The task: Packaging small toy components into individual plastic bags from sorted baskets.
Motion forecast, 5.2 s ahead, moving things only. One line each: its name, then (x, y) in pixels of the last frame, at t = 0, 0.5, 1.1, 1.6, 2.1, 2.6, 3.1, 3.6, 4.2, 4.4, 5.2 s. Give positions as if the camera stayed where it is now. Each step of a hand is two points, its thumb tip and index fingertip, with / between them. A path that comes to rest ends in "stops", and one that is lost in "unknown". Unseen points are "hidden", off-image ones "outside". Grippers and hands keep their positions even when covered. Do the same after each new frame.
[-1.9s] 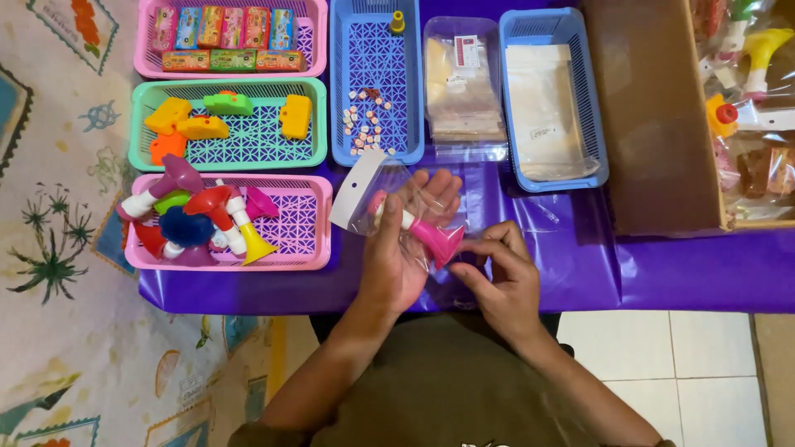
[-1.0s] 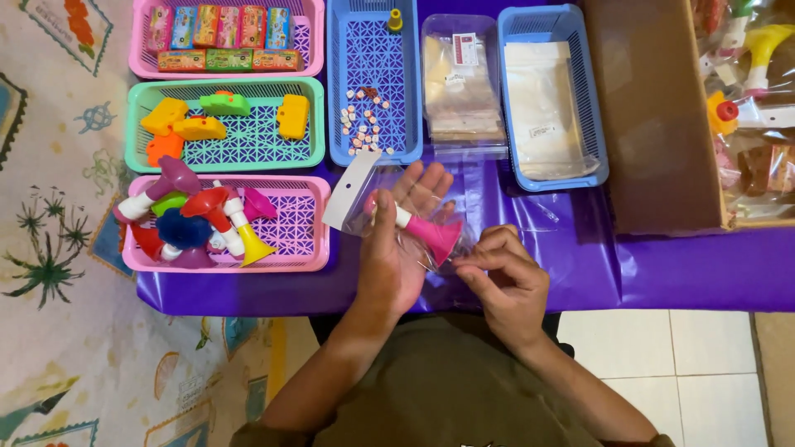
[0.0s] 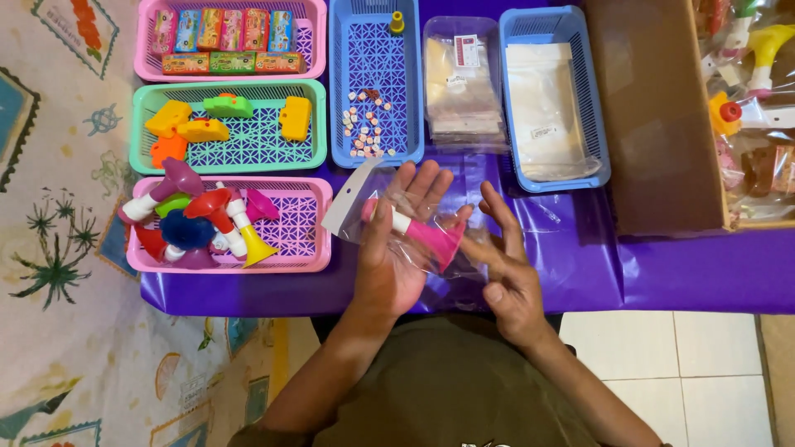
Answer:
pink toy horn in clear plastic bag: (410, 227) (421, 233) (406, 227) (415, 235) (437, 242) (503, 287) (470, 285) (451, 263) (451, 262) (459, 261) (452, 264)
left hand: (383, 202)/(411, 163) (432, 218)/(437, 184) (377, 198)/(410, 180) (386, 209)/(418, 192) (375, 227)/(403, 207) (460, 287)/(454, 222) (463, 281)/(463, 258) (441, 246)/(439, 244) (433, 244)/(434, 246) (433, 246)/(436, 245) (424, 242)/(428, 244)
right hand: (491, 287)/(458, 229) (434, 302)/(427, 245) (469, 270)/(462, 241) (470, 252)/(499, 219) (509, 232)/(518, 224) (496, 267)/(492, 264) (471, 261)/(469, 251) (517, 250)/(519, 239) (475, 259)/(479, 255) (494, 249)/(491, 254) (494, 257)/(498, 262)

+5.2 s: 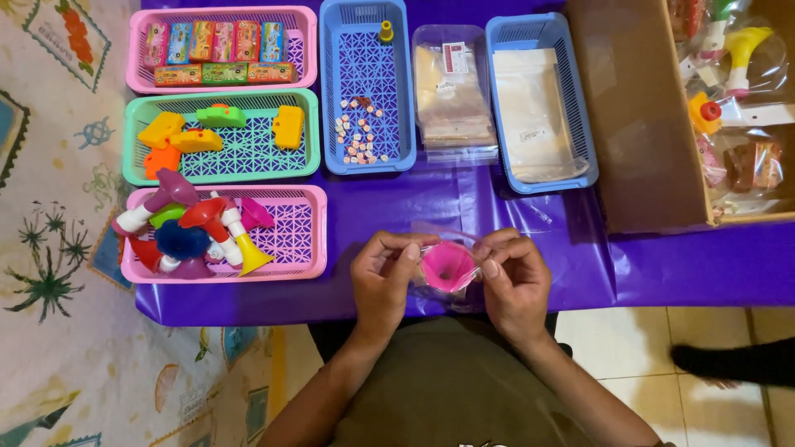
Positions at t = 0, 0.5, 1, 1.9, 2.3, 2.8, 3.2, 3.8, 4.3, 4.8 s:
left hand: (418, 246)/(423, 247) (443, 255)/(438, 249) (432, 252)/(430, 254) (425, 246)/(423, 247) (417, 240)/(421, 245) (443, 258)/(441, 250) (450, 261)/(443, 233) (434, 243)/(436, 239) (437, 245)/(437, 236) (424, 245)/(433, 244)
right hand: (488, 258)/(492, 263) (482, 257)/(494, 246) (480, 264)/(484, 248) (457, 270)/(462, 264) (474, 255)/(477, 260) (472, 256)/(474, 262) (475, 240)/(477, 247) (474, 244)/(478, 249) (474, 244)/(478, 245) (476, 248)/(481, 254)

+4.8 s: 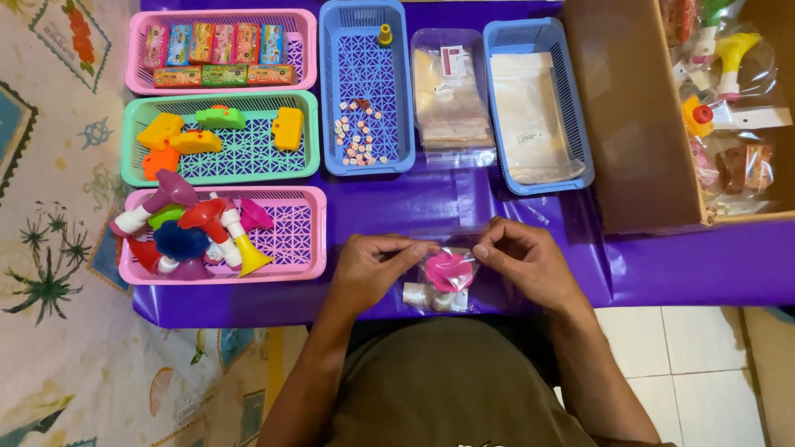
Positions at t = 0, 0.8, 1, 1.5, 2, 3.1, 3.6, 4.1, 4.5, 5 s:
pink toy horn in clear plastic bag: (446, 274) (445, 279) (448, 280) (446, 279) (446, 280) (445, 280) (445, 288) (447, 294) (452, 296) (455, 291)
left hand: (426, 245)/(434, 244) (429, 252)/(438, 251) (427, 256)/(437, 255) (427, 258)/(430, 254) (424, 259)/(424, 262) (423, 250)/(427, 246) (433, 258)/(437, 246) (432, 264)/(438, 251) (436, 267)/(441, 255) (439, 261)/(444, 252)
right hand: (476, 249)/(481, 254) (478, 262)/(489, 263) (484, 262)/(496, 266) (480, 268)/(490, 271) (478, 267)/(489, 269) (442, 253)/(436, 247) (438, 251)/(433, 246) (436, 255)/(437, 254) (442, 250)/(448, 253) (461, 245)/(464, 247)

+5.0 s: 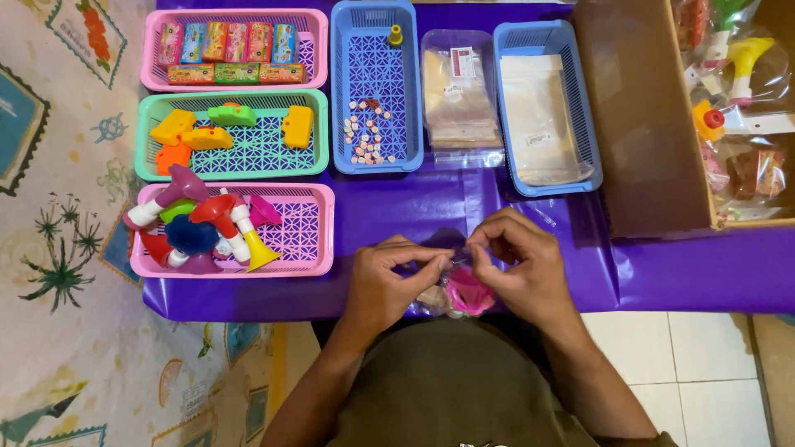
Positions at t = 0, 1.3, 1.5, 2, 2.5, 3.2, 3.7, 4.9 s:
pink toy horn in clear plastic bag: (462, 289) (453, 273) (454, 274) (453, 274) (459, 275) (459, 276) (461, 276) (465, 272)
left hand: (447, 259)/(452, 250) (425, 240)/(431, 230) (427, 240)/(433, 230) (426, 239)/(433, 230) (456, 256)/(461, 250) (441, 251)/(446, 226) (442, 252)/(445, 222) (447, 249)/(456, 235)
right hand: (469, 244)/(472, 246) (579, 215)/(573, 194) (552, 222)/(546, 209) (488, 257)/(488, 252) (491, 257)/(491, 256) (495, 249)/(492, 249) (490, 260)/(492, 259) (498, 257)/(497, 243)

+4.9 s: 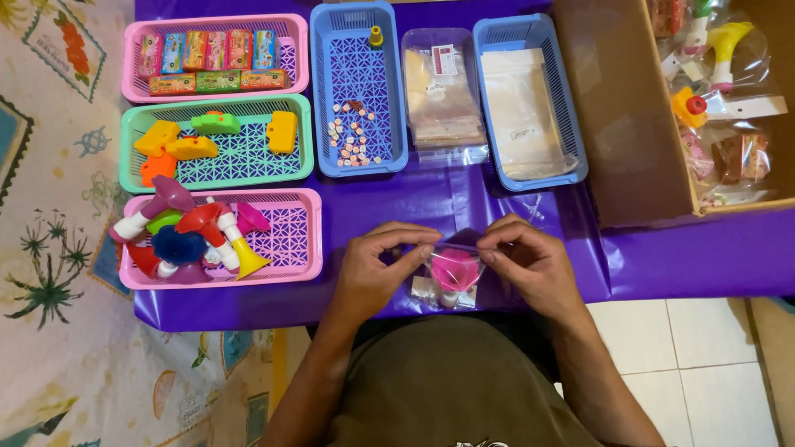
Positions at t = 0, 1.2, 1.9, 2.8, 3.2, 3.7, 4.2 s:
left hand: (431, 248)/(440, 234) (419, 246)/(435, 234) (431, 235)/(434, 223) (432, 234)/(431, 209) (452, 236)/(450, 219) (445, 234)/(448, 227) (438, 246)/(440, 236)
right hand: (483, 254)/(482, 241) (491, 237)/(479, 239) (487, 229)/(473, 231) (473, 235)/(470, 229) (471, 232)/(468, 227) (468, 246)/(471, 205) (484, 244)/(480, 243)

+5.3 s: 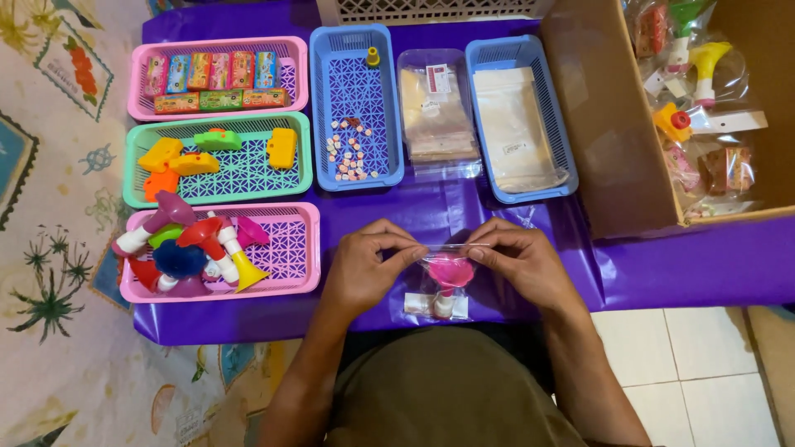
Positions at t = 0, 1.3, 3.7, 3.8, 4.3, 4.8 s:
pink toy horn in clear plastic bag: (445, 278) (439, 277) (434, 268) stops
right hand: (469, 253)/(467, 254) (444, 246)/(443, 239) (433, 250)/(430, 225) (434, 251)/(431, 225) (433, 255)/(426, 234) (450, 248)/(448, 213)

